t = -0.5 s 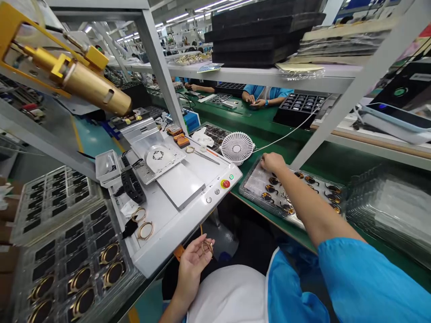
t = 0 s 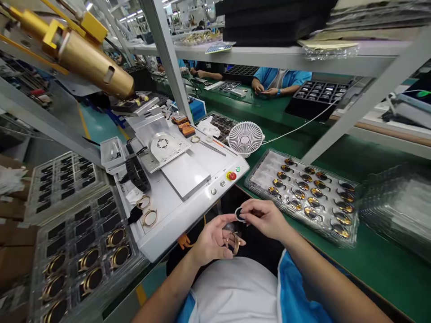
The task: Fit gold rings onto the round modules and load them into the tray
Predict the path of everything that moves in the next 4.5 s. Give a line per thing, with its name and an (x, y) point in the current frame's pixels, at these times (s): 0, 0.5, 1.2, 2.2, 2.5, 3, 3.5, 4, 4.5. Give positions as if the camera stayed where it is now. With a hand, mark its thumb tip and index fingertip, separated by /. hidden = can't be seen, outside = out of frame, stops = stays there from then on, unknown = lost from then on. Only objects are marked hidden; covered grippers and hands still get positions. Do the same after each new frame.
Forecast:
gold ring: (231, 243) (213, 242) (224, 241) (223, 241) (213, 230) (212, 235) (212, 236) (215, 237) (201, 226)
round black module: (240, 214) (215, 215) (214, 213) (226, 216) (219, 230) (213, 236) (213, 236) (215, 236) (201, 226)
left hand: (232, 256)/(235, 216) (211, 258)/(214, 219) (227, 252)/(213, 218) (227, 256)/(219, 221) (213, 246)/(209, 222) (219, 252)/(207, 226) (218, 252)/(206, 226) (220, 250)/(208, 228) (204, 236)/(195, 217)
right hand: (243, 215)/(242, 218) (214, 197)/(220, 198) (214, 214)/(214, 208) (221, 217)/(227, 218) (214, 232)/(222, 232) (211, 239)/(221, 229) (208, 240)/(220, 227) (207, 239)/(223, 236) (204, 172)/(215, 176)

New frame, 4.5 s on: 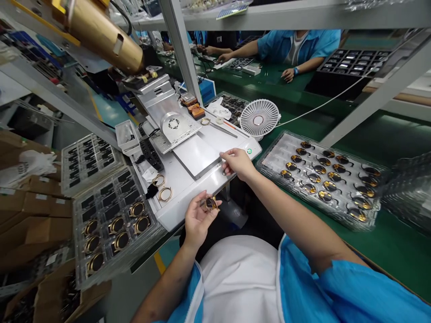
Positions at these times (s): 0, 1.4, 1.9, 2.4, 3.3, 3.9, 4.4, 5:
gold ring: (211, 204) outside stops
gold ring: hidden (155, 85) (155, 85) (155, 85) (181, 73) (249, 170) (240, 203) (231, 214)
gold ring: (137, 209) (137, 209) (137, 209) (135, 214) (158, 83) (158, 64) stops
round black module: (211, 203) outside stops
left hand: (215, 210)/(206, 193) (224, 212)/(221, 198) (185, 204)/(185, 195) (143, 214)/(143, 214) (159, 85)/(165, 95) (178, 155)/(168, 128) (232, 210)/(230, 197) (232, 216)/(228, 204)
right hand: (214, 153)/(224, 156) (321, 185)/(327, 190) unknown

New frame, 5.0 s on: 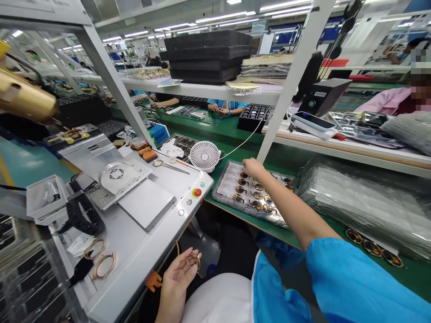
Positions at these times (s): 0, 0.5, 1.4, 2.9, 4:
gold ring: (193, 262) (191, 262) (193, 272) (204, 267) (186, 259)
round black module: (245, 168) (249, 167) (201, 235) (200, 233) (193, 258)
left hand: (194, 264)/(191, 249) (193, 265)/(190, 251) (191, 281)/(194, 239) (211, 280)/(199, 244) (191, 274)/(182, 248)
right hand: (238, 166)/(239, 164) (243, 166)/(245, 163) (200, 236)/(200, 241) (195, 233)/(196, 232) (184, 261)/(198, 254)

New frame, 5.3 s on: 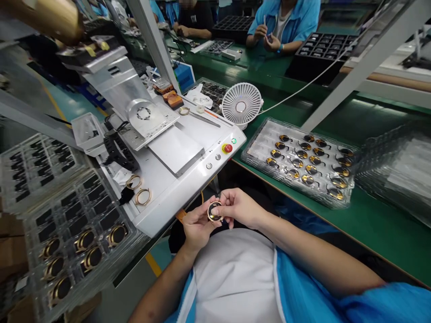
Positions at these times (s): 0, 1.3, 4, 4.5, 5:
gold ring: (215, 212) (197, 201) hidden hidden hidden
gold ring: hidden (67, 56) (67, 56) (67, 56) (93, 61)
gold ring: (51, 249) (51, 249) hidden (34, 264) outside
round black module: (215, 211) (197, 201) hidden hidden hidden
left hand: (221, 222)/(208, 203) (207, 207)/(184, 185) unknown
right hand: (208, 214)/(222, 210) (195, 202)/(209, 201) (232, 218)/(236, 222) (212, 182)/(211, 182) (90, 53)/(110, 59)

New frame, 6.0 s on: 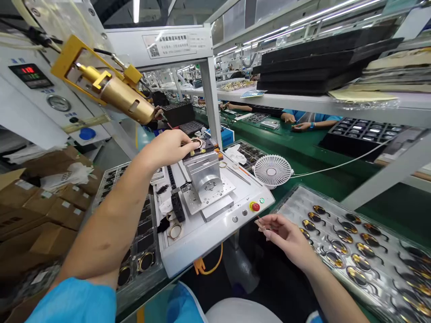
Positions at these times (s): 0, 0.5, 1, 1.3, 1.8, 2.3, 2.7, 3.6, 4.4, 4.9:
gold ring: (261, 224) (262, 230) (264, 231) (262, 231) (262, 219) (262, 225) (250, 257) (245, 261) (241, 285) (221, 261)
gold ring: (197, 144) (197, 142) (198, 142) (202, 141) (205, 141) (205, 141) (205, 141) hidden hidden hidden
round black module: (319, 210) (319, 210) (319, 210) (319, 210) (319, 210) (319, 210) (319, 210) (299, 218) (253, 249) (228, 238)
left hand: (200, 143)/(189, 154) (200, 147)/(191, 152) (197, 142)/(189, 147) (199, 145)/(193, 149) (201, 169)/(197, 148) (242, 251)/(240, 237) (256, 264)/(251, 244) (252, 272)/(247, 253) (236, 304)/(244, 247) (218, 273)/(227, 239)
right hand: (263, 228)/(261, 222) (265, 233)/(263, 229) (267, 233)/(264, 230) (266, 233)/(263, 231) (258, 222)/(259, 200) (256, 234)/(256, 211) (253, 278)/(251, 238) (297, 214)/(291, 210) (251, 248)/(249, 242) (232, 209)/(238, 213)

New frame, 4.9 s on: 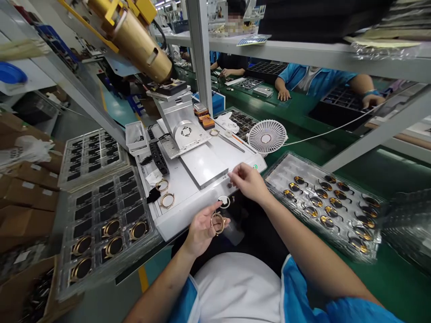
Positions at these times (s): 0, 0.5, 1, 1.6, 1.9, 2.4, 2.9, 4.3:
gold ring: (217, 223) (235, 234) (243, 239) (229, 220) (231, 223) (232, 226) (229, 224) (220, 211)
round black module: (224, 202) (230, 203) (245, 204) (247, 214) (238, 223) (237, 224) (233, 224) (221, 211)
left hand: (216, 233)/(222, 204) (239, 245)/(227, 205) (247, 258)/(243, 213) (231, 231)/(228, 210) (236, 238)/(228, 211) (236, 240)/(226, 213) (234, 239)/(223, 213) (226, 219)/(212, 196)
right hand: (227, 176)/(232, 179) (230, 200)/(229, 201) (241, 206)/(241, 206) (240, 215)/(245, 217) (231, 225)/(242, 220) (231, 226)/(239, 216) (225, 228)/(235, 220) (220, 211)/(229, 215)

